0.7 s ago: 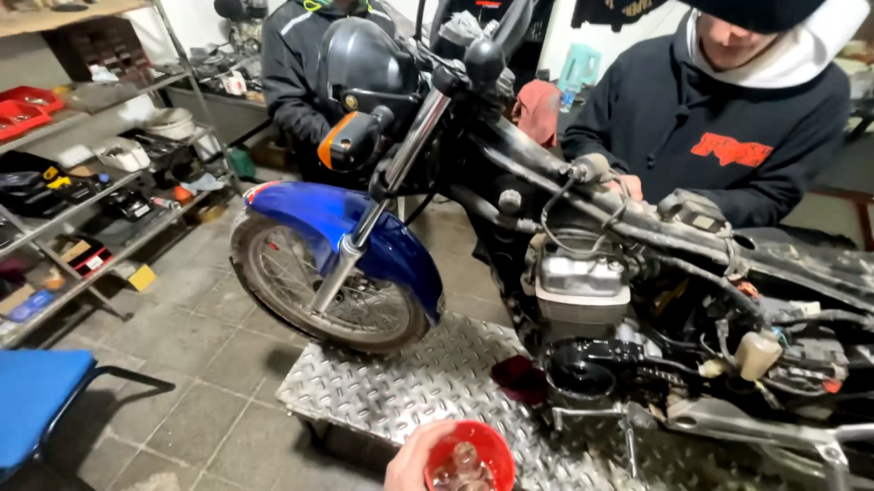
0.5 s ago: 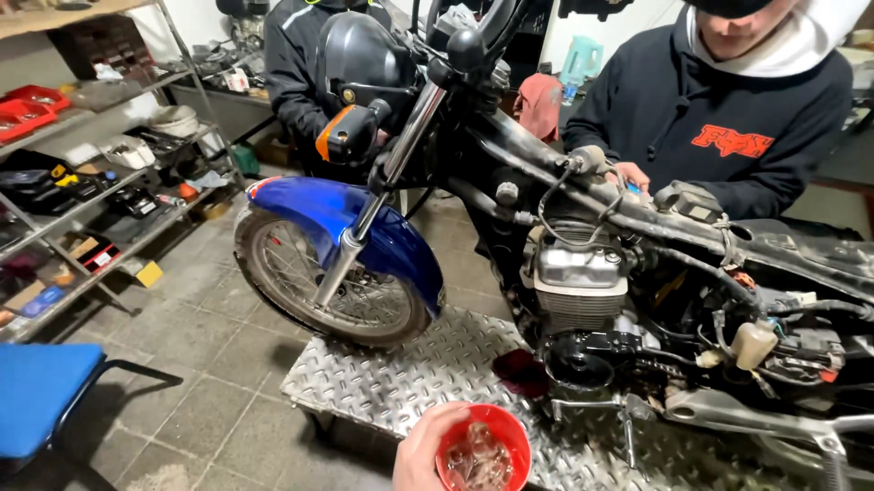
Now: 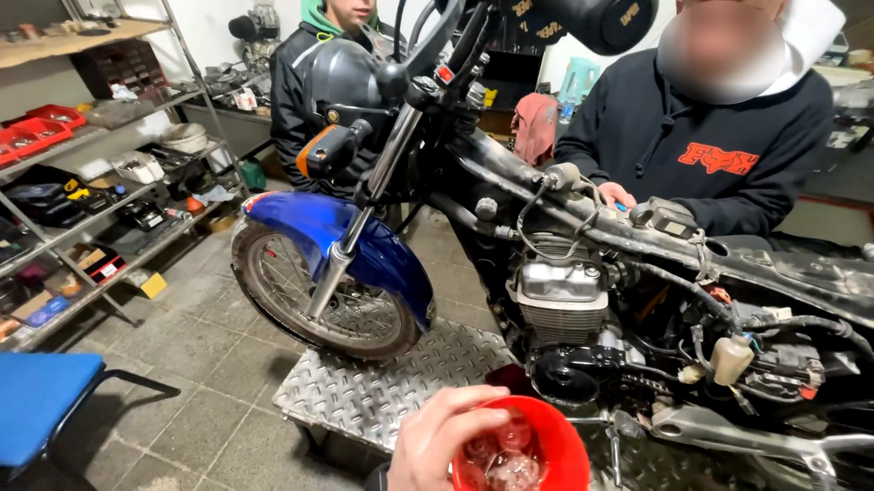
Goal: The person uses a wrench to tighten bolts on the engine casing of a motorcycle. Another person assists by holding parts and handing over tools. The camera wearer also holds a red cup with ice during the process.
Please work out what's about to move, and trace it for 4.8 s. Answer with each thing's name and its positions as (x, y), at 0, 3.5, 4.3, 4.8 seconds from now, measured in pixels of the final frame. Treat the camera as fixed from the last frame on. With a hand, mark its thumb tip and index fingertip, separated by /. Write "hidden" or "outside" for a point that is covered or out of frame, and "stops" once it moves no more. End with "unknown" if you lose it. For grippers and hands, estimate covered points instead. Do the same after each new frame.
red plastic cup with ice: (519, 453) hidden hidden (458, 483)
right hand: (572, 259)/(563, 260) (607, 288)/(605, 275) (627, 351)/(621, 328) (644, 343)/(650, 322)

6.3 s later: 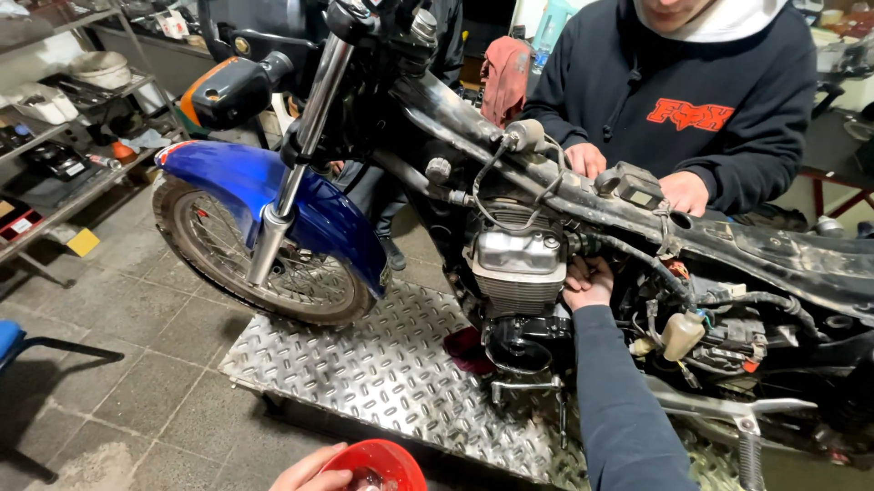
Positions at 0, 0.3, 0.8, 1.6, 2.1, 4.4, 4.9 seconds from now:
red plastic cup with ice: (371, 471) (371, 473) (378, 470) (374, 482) (363, 489) hidden hidden
silver combination wrench: hidden hidden hidden hidden hidden outside (419, 474)
left hand: (336, 485)/(346, 461) (337, 477)/(346, 456) (341, 482)/(352, 466) outside/(355, 457) outside/(344, 465) unknown
right hand: (589, 257)/(594, 272) (590, 257)/(594, 274) (590, 258)/(593, 271) (599, 244)/(598, 250) (602, 245)/(604, 253) outside (423, 480)/(421, 476)

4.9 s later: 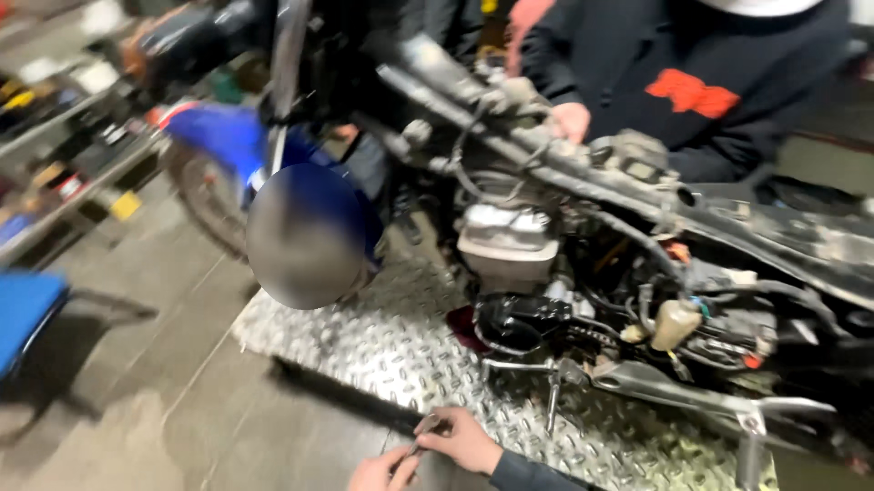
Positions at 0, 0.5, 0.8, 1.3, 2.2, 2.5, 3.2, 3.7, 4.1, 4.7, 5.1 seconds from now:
silver combination wrench: (421, 439) (513, 263) (505, 236) (518, 246) (495, 238) (549, 251) (503, 249) (499, 255) (548, 254) (509, 249) (525, 259)
left hand: (410, 465)/(407, 452) (498, 273)/(490, 288) (488, 237)/(483, 257) (515, 239)/(518, 255) (494, 232)/(508, 249) (548, 247)/(556, 266) (510, 241)/(517, 257) (505, 244)/(508, 267) (540, 243)/(553, 264) (512, 241)/(511, 266) (531, 247)/(544, 264)
right hand: (422, 445)/(420, 441) (532, 249)/(540, 242) (538, 219)/(546, 204) (549, 222)/(550, 211) (531, 221)/(534, 203) (538, 231)/(539, 203) (530, 230)/(534, 206) (532, 225)/(535, 207) (538, 245)/(545, 205) (535, 283)/(544, 256) (563, 309)/(574, 291)

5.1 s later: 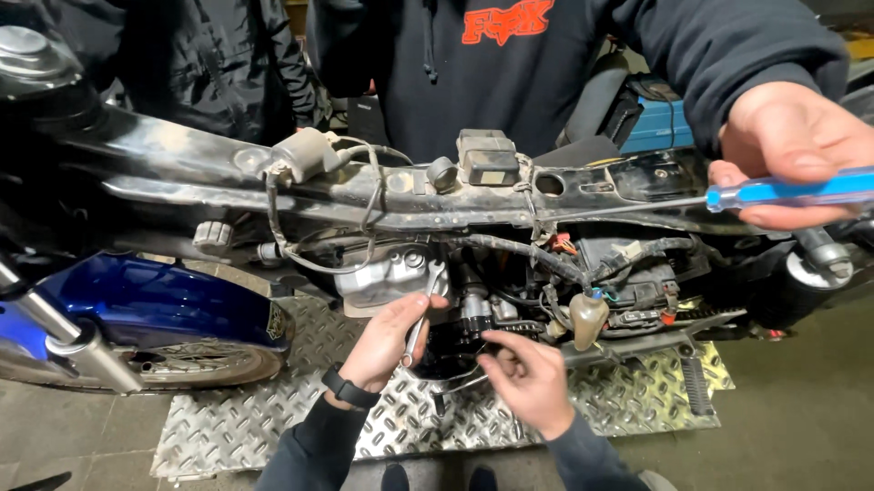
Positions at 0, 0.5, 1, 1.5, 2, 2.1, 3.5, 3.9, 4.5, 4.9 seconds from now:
silver combination wrench: (422, 314) (427, 334) (422, 366) (422, 385) (428, 395) (430, 395) (403, 370) (403, 377) (398, 390) (415, 378)
left hand: (422, 298)/(445, 308) (424, 324)/(446, 332) (419, 357)/(439, 369) (420, 371)/(440, 383) (430, 383)/(449, 395) (430, 384)/(449, 395) (404, 369)/(420, 377) (403, 377)/(419, 386) (397, 387)/(413, 396) (415, 373)/(430, 381)
right hand: (483, 357)/(487, 333) (503, 283)/(493, 291) (503, 239)/(488, 240) (499, 240)/(485, 231) (496, 233)/(485, 232) (497, 232)/(488, 229) (503, 244)/(496, 241) (508, 246)/(499, 238) (501, 246)/(489, 241) (505, 254)/(494, 241)

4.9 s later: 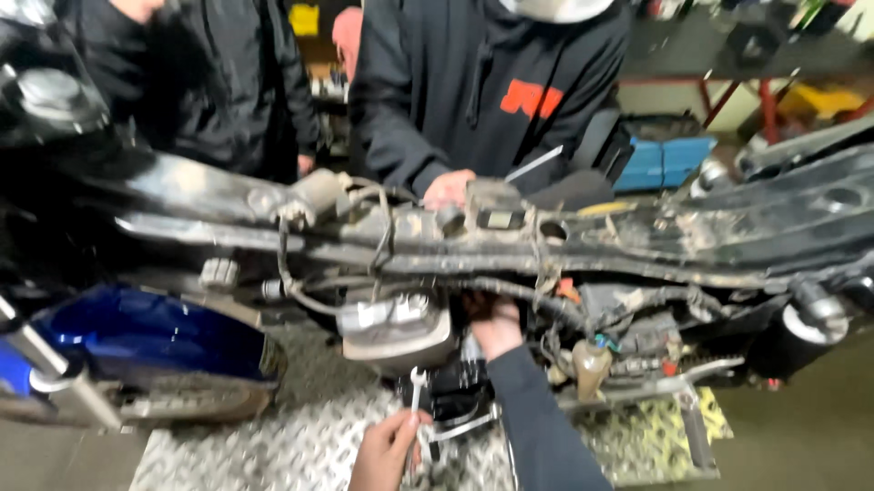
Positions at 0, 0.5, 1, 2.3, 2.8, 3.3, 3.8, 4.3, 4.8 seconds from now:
silver combination wrench: (414, 419) (419, 414) (419, 414) (424, 421) (424, 421) (415, 413) (414, 371) hidden hidden
left hand: (414, 413)/(430, 421) (419, 412)/(433, 421) (420, 411)/(437, 422) (425, 419)/(442, 426) (424, 420)/(440, 429) (419, 418)/(433, 422) (409, 375)/(407, 366) (413, 371)/(411, 358) (411, 366)/(411, 355)
right hand: (504, 286)/(492, 273) (504, 282)/(490, 270) (484, 311)/(479, 324) (480, 280)/(474, 285) (483, 283)/(481, 285) (486, 278)/(472, 269) (477, 260)/(475, 257) stops

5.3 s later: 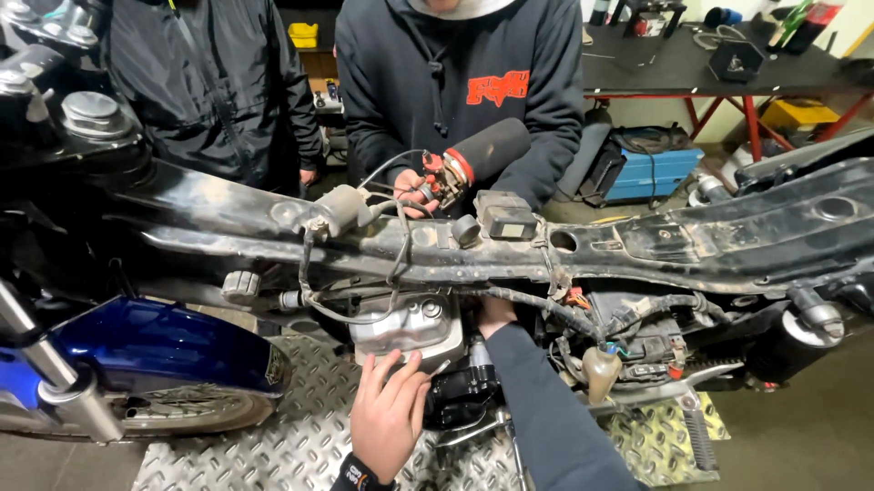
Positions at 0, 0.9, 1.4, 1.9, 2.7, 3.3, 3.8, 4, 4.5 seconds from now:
silver combination wrench: hidden (427, 395) (404, 354) (425, 364) (414, 403) (409, 364) (403, 368) (403, 367) (410, 363)
left hand: (423, 386)/(420, 377) (418, 409)/(415, 400) (398, 360)/(417, 359) (423, 334)/(440, 346) (416, 389)/(436, 393) (414, 343)/(434, 345) (406, 353)/(426, 355) stops
right hand: (477, 279)/(474, 277) (485, 278)/(482, 279) (467, 348)/(474, 324) (449, 326)/(443, 305) (434, 310)/(432, 303) (436, 312)/(438, 302) (426, 313)/(436, 304) (424, 307)/(428, 300) (433, 307)/(440, 299)

